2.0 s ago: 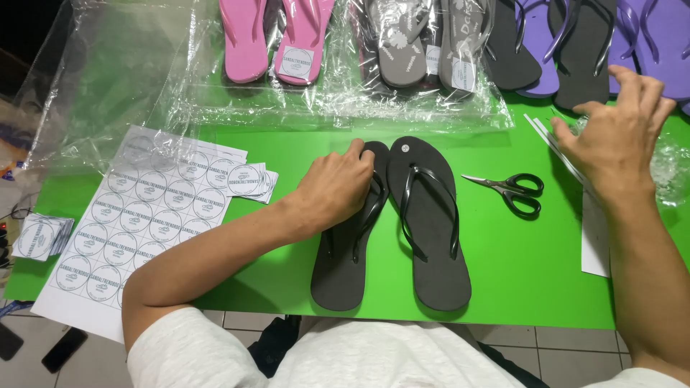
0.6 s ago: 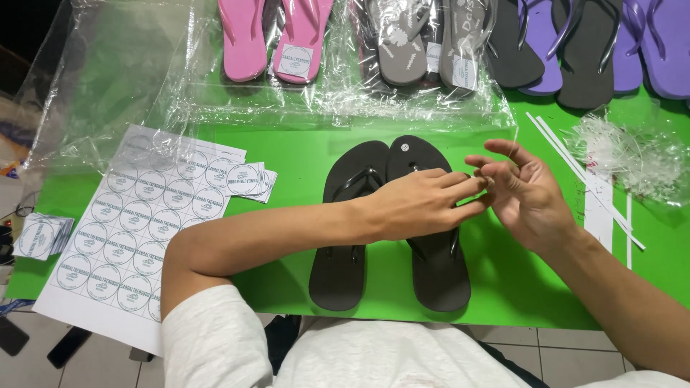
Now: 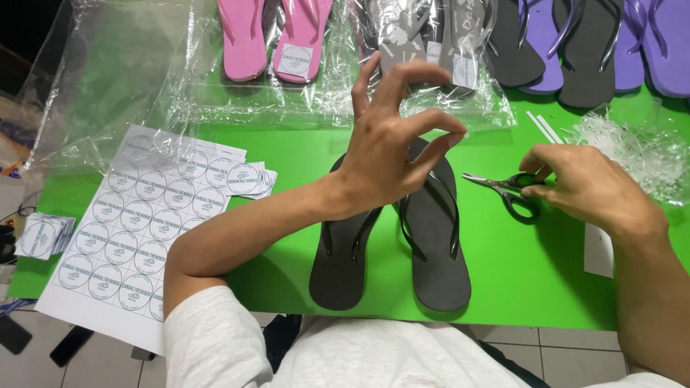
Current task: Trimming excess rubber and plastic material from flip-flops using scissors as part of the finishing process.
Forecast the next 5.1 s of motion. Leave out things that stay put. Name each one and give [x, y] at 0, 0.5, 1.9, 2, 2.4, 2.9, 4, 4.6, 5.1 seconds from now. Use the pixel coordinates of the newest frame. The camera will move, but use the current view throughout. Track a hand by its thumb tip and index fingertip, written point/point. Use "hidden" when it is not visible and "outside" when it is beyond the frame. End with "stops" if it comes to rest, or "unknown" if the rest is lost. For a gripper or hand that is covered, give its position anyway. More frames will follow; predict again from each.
black-handled scissors: [505, 188] [505, 185] [498, 172] [501, 171] [505, 167] [505, 169] [494, 173] [488, 182] [486, 187]
thin plastic loop fastener: [464, 136] [471, 136] [474, 206] [471, 207] [449, 203] [447, 203] [468, 198] [449, 199] [451, 200]
left hand: [461, 142]/[459, 129] [465, 140]/[467, 140] [467, 161]/[473, 146] [466, 157]/[472, 143] [467, 159]/[476, 146] [466, 156]/[475, 144] [463, 150]/[467, 141] [460, 154]/[462, 152] [461, 155]/[460, 157]
right hand: [527, 200]/[525, 175] [519, 209]/[509, 174] [489, 183]/[506, 167] [497, 175]/[508, 164] [500, 171]/[510, 162] [498, 174]/[509, 162] [488, 177]/[498, 165] [478, 192]/[493, 173] [474, 197]/[490, 178]

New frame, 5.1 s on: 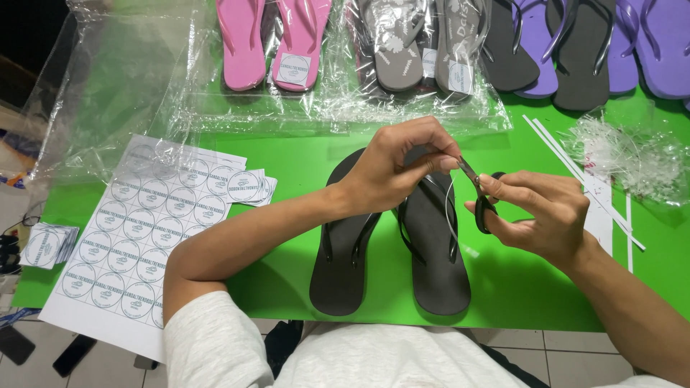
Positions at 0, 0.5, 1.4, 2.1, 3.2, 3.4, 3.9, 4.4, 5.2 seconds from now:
thin plastic loop fastener: [446, 205] [432, 198] [441, 183] [434, 162] [447, 152] [451, 169] [469, 134] [473, 138] [499, 130]
left hand: [455, 161]/[454, 162] [451, 174]/[452, 176] [445, 190]/[445, 197] [448, 190]/[447, 199] [444, 190]/[445, 196] [447, 177]/[454, 178] [455, 173]/[457, 169] [458, 177]/[459, 176] [455, 176]/[455, 176]
right hand: [470, 201]/[485, 182] [476, 208]/[483, 188] [474, 218]/[477, 198] [473, 213]/[481, 197] [482, 212]/[481, 198] [488, 199]/[487, 188] [477, 198]/[487, 186] [477, 208]/[488, 190] [482, 204]/[489, 191]

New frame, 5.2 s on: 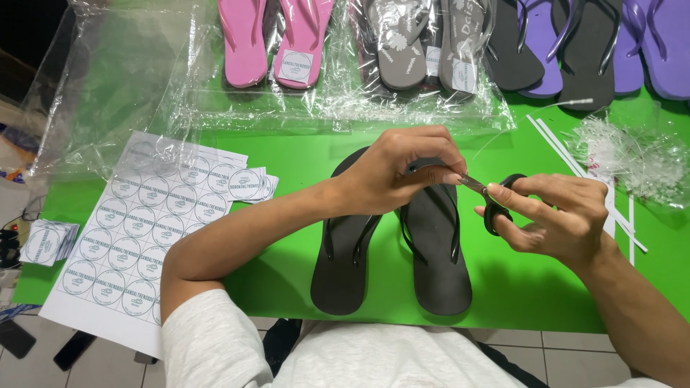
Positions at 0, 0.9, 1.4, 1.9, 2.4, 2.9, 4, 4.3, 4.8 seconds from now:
thin plastic loop fastener: [505, 130] [449, 160] [445, 193] [433, 194] [451, 177] [463, 169] [446, 190] [461, 173] [461, 170]
left hand: [459, 176]/[459, 176] [460, 178]/[459, 170] [458, 170]/[461, 169] [455, 163]/[461, 166] [461, 173]/[461, 167] [462, 174]/[462, 167] [456, 169]/[460, 169] stops
right hand: [485, 204]/[493, 190] [482, 203]/[497, 189] [477, 204]/[492, 187] [476, 203]/[491, 188] [474, 203]/[490, 186] stops

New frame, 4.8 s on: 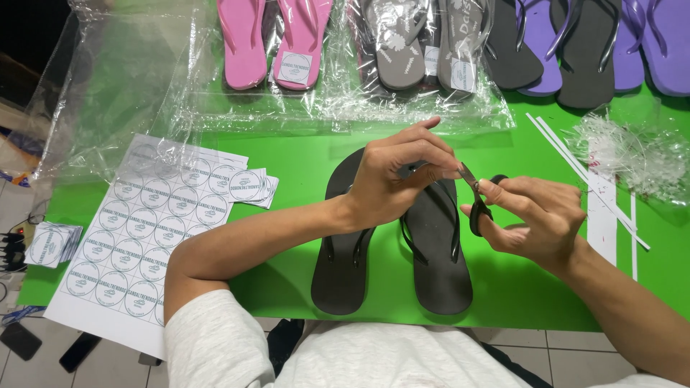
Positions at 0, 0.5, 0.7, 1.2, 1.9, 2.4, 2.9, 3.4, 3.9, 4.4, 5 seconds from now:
black-handled scissors: [478, 193] [478, 192] [476, 192] [475, 194] [490, 179] [487, 184] [484, 186] [482, 184] [483, 182] stops
thin plastic loop fastener: [458, 169] [452, 182] [442, 195] [446, 210] [470, 134] [474, 138] [443, 189] [429, 184] [449, 164] [450, 185] [432, 198]
left hand: [452, 169]/[457, 169] [456, 169]/[457, 165] [457, 168]/[458, 162] [453, 168]/[455, 169] [453, 163]/[447, 145] [451, 160]/[457, 148] [451, 166]/[456, 154] [451, 169]/[454, 154] [453, 163]/[457, 150] [455, 165]/[464, 157] [453, 167]/[463, 158]
right hand: [469, 204]/[483, 188] [466, 205]/[489, 190] [467, 203]/[485, 186] [464, 203]/[479, 188] [474, 188]/[499, 170] [472, 195]/[494, 178] [470, 194]/[490, 180] [475, 189]/[486, 178] [477, 185]/[486, 175] [478, 187]/[490, 176] [483, 185]/[491, 177]

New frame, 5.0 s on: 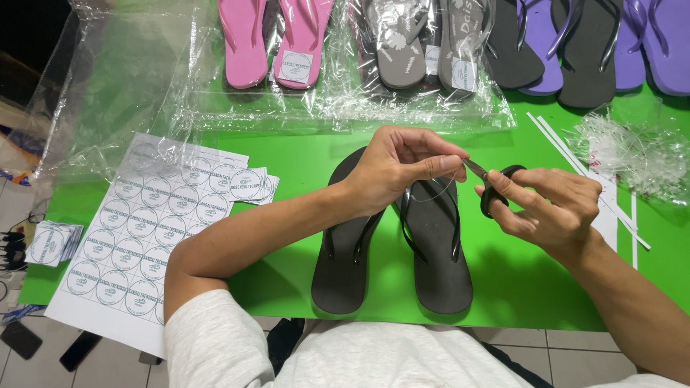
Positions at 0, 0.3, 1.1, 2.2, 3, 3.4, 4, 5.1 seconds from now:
black-handled scissors: [489, 182] [485, 184] [484, 186] [482, 192] stops
thin plastic loop fastener: [433, 197] [458, 169] [448, 193] [433, 205] [423, 205] [400, 197] [443, 205] [454, 186]
left hand: [454, 166]/[464, 157] [458, 169]/[462, 157] [456, 165]/[463, 157] [457, 172]/[460, 169] [452, 182]/[454, 182] [446, 190]/[450, 191] [451, 176]/[451, 173] [455, 173]/[456, 167]
right hand: [484, 184]/[492, 176] [479, 188]/[488, 178] [475, 191]/[489, 180] [474, 202]/[488, 187] [478, 211]/[487, 195] [477, 210]/[482, 198] [474, 204]/[484, 186] [472, 199]/[485, 188]

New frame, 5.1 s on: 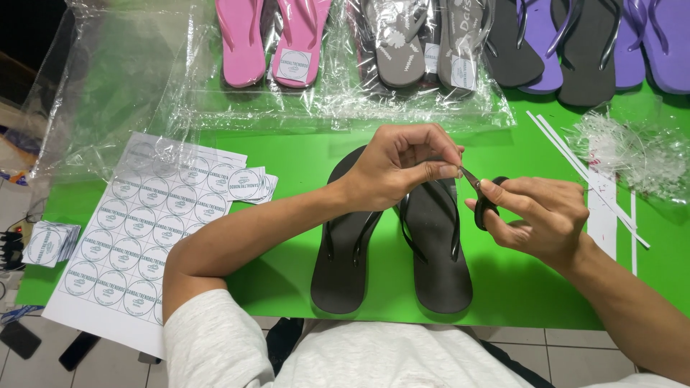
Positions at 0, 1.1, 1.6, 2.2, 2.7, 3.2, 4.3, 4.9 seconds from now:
black-handled scissors: [482, 194] [490, 171] stops
thin plastic loop fastener: [454, 185] hidden hidden hidden [399, 211] [408, 198] stops
black flip-flop: [346, 231] [346, 231] [345, 228] [365, 227] [366, 229] [375, 224] stops
black flip-flop with round sticker: [432, 226] [432, 226] [423, 219] [422, 208] [424, 210] [425, 211] stops
left hand: [456, 172]/[457, 166] [429, 169]/[429, 168] [348, 203]/[365, 198] [387, 205]/[384, 203] [391, 212]/[389, 210] [367, 202]/[380, 176] [404, 195]/[401, 164] [406, 191]/[401, 160]
right hand: [472, 198]/[485, 187] [496, 187]/[496, 167] [423, 228]/[413, 227] [405, 213]/[401, 206] [405, 212]/[409, 210] [437, 193]/[439, 194] [415, 193]/[413, 189] [417, 192]/[418, 188]

